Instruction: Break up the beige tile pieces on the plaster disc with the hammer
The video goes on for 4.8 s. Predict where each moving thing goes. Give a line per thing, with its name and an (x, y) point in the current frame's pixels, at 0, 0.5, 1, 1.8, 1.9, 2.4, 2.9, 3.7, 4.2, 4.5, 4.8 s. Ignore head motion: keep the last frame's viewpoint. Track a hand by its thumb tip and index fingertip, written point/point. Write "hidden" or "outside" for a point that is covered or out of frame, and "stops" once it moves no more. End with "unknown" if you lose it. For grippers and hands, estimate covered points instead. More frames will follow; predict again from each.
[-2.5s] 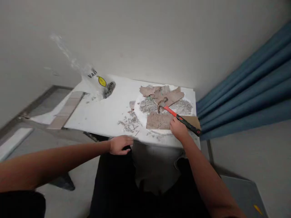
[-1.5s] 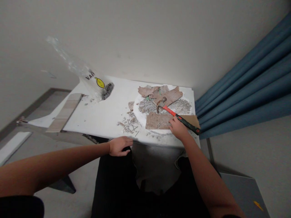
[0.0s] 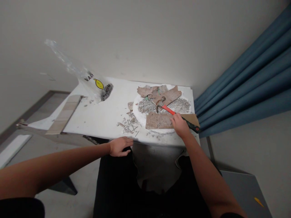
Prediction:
small metal nail: hidden hidden hidden hidden hidden hidden hidden hidden (135, 107) (154, 117) (155, 118)
left hand: (129, 152)/(131, 150) (130, 153)/(133, 151) (136, 151)/(136, 147) (130, 123)/(131, 119) (130, 122)/(133, 118) (134, 118)/(135, 117) (130, 119)/(132, 118) (134, 115)/(133, 114) (138, 112)/(137, 108) (156, 118)/(154, 118) (158, 120)/(156, 120)
right hand: (171, 120)/(172, 119) (145, 137)/(148, 137) (141, 122)/(140, 119) (148, 143)/(146, 141) (152, 142)/(150, 140) (149, 141)/(145, 140) (157, 146)/(153, 144) (179, 131)/(177, 130) (168, 127)/(164, 124) (168, 130)/(163, 126) (168, 132)/(161, 128)

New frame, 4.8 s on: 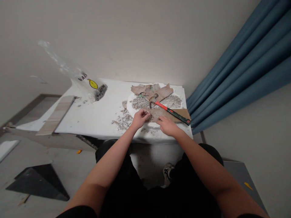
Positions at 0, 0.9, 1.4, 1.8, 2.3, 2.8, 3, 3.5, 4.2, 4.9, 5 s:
red and black claw hammer: (168, 110) (168, 110) (169, 110) (171, 108) (174, 120) (167, 130) (168, 129) (169, 132) (166, 131) (163, 134) (164, 135)
small metal nail: (148, 113) hidden hidden hidden hidden hidden hidden hidden hidden (145, 111) (140, 112)
left hand: (150, 115)/(149, 115) (154, 118)/(152, 120) (154, 118)/(152, 120) (154, 119)/(153, 120) (155, 119)/(154, 120) (155, 119)/(154, 120) (155, 119)/(154, 121) (154, 120)/(153, 121) (154, 120)/(153, 121) (145, 115)/(148, 110) (141, 112)/(143, 107)
right hand: (161, 126)/(155, 123) (161, 127)/(155, 122) (171, 116)/(174, 111) (175, 114)/(176, 112) (177, 139)/(178, 123) (172, 148)/(170, 132) (172, 148)/(170, 132) (173, 150)/(172, 135) (170, 150)/(168, 135) (168, 152)/(166, 137) (169, 152)/(167, 137)

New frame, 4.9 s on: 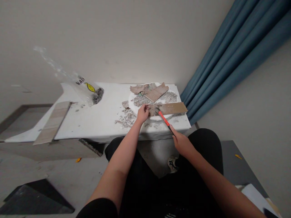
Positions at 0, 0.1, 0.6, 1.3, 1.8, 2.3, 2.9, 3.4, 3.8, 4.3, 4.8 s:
red and black claw hammer: (167, 124) (168, 124) (176, 118) (175, 118) (175, 118) (174, 118) (174, 118) (174, 118) (174, 118) (171, 119) (172, 116)
small metal nail: hidden hidden hidden hidden hidden (146, 106) (155, 110) (155, 110) (155, 110) hidden hidden
left hand: (147, 111)/(150, 106) (144, 109)/(145, 104) (128, 122)/(128, 121) (132, 121)/(132, 120) (131, 121)/(132, 121) (149, 107)/(148, 106) (157, 112)/(157, 110) (157, 113)/(157, 112) (157, 113)/(157, 112) (157, 114)/(156, 107) (157, 114)/(156, 107)
right hand: (174, 137)/(170, 125) (175, 137)/(171, 126) (179, 130)/(178, 120) (178, 131)/(178, 120) (178, 131)/(177, 120) (178, 131)/(177, 120) stops

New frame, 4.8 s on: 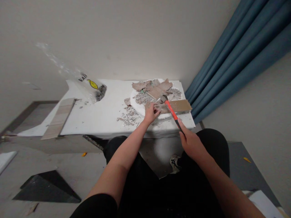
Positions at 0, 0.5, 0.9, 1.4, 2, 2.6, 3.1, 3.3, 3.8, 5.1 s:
red and black claw hammer: (174, 116) (172, 119) (172, 117) (173, 117) (172, 119) (169, 121) (171, 119) (171, 117) (170, 121) (171, 118)
left hand: (159, 112)/(158, 105) (159, 112)/(157, 107) (159, 112)/(157, 107) (159, 113)/(156, 108) (159, 113)/(157, 108) (159, 113)/(156, 108) (159, 113)/(157, 107) (159, 113)/(157, 107) (159, 113)/(157, 108) (142, 103)/(142, 99)
right hand: (180, 134)/(177, 120) (178, 135)/(175, 122) stops

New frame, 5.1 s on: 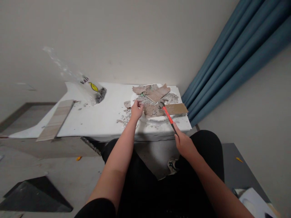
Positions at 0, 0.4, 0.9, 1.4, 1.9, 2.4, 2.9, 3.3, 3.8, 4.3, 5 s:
red and black claw hammer: (170, 119) (173, 120) (174, 122) (174, 122) (174, 122) (175, 125) (175, 125) (175, 124) (175, 125) (175, 125) (173, 120)
small metal nail: hidden hidden hidden hidden (133, 106) (156, 108) hidden hidden hidden hidden hidden
left hand: (142, 105)/(142, 102) (133, 116)/(132, 114) (134, 121)/(134, 119) unknown
right hand: (175, 135)/(173, 124) (179, 134)/(176, 123) (179, 136)/(177, 125) (179, 136)/(177, 125) (178, 136)/(177, 125) (180, 139)/(177, 128) (180, 139)/(177, 128) (180, 139)/(178, 128) (180, 138)/(177, 128) (180, 138)/(178, 128) (178, 135)/(176, 122)

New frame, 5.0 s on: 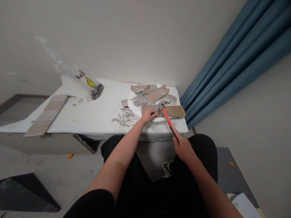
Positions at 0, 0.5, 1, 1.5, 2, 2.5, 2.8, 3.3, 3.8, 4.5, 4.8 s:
left hand: (158, 115)/(155, 117) (159, 115)/(154, 117) (159, 115)/(155, 117) (159, 115)/(155, 117) (159, 116)/(155, 118) (159, 116)/(155, 118) (159, 116)/(154, 118) (159, 116)/(155, 118) (156, 115)/(155, 114) (151, 113)/(152, 114) (150, 113)/(151, 114)

